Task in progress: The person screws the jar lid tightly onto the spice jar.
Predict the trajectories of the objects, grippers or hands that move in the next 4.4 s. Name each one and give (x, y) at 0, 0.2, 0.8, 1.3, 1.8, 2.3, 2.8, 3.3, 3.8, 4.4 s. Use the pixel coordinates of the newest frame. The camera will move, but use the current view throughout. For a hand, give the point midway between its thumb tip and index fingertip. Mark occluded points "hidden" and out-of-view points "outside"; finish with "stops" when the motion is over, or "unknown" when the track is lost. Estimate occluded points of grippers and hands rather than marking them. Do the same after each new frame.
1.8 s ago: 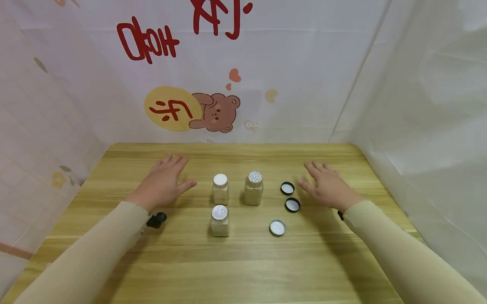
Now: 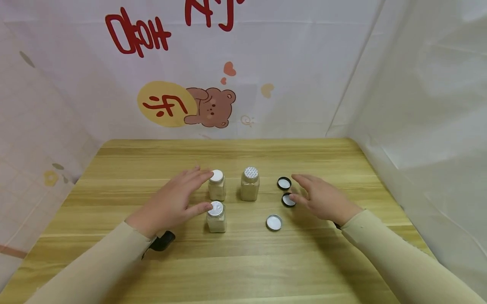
left hand: (213, 191) (214, 200) (215, 212) (217, 214) (218, 215) stops
right hand: (293, 186) (293, 190) (292, 197) (292, 201) (292, 202) (291, 202) (291, 201) (292, 202) (290, 201) (283, 202)

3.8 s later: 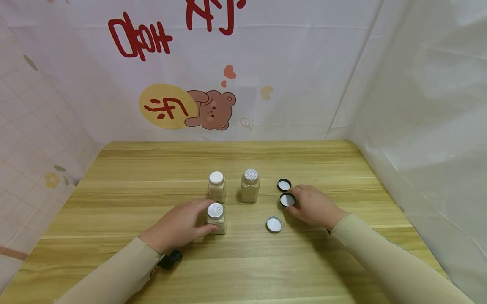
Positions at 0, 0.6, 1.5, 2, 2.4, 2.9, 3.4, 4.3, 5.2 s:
black jar lid with white liner: (287, 200) (280, 200) (258, 203) (243, 207) (236, 208) (234, 208) (233, 207) (225, 205) (218, 209)
right hand: (290, 203) (283, 203) (261, 209) (247, 210) (240, 212) (238, 212) (234, 211) (224, 212) (218, 215)

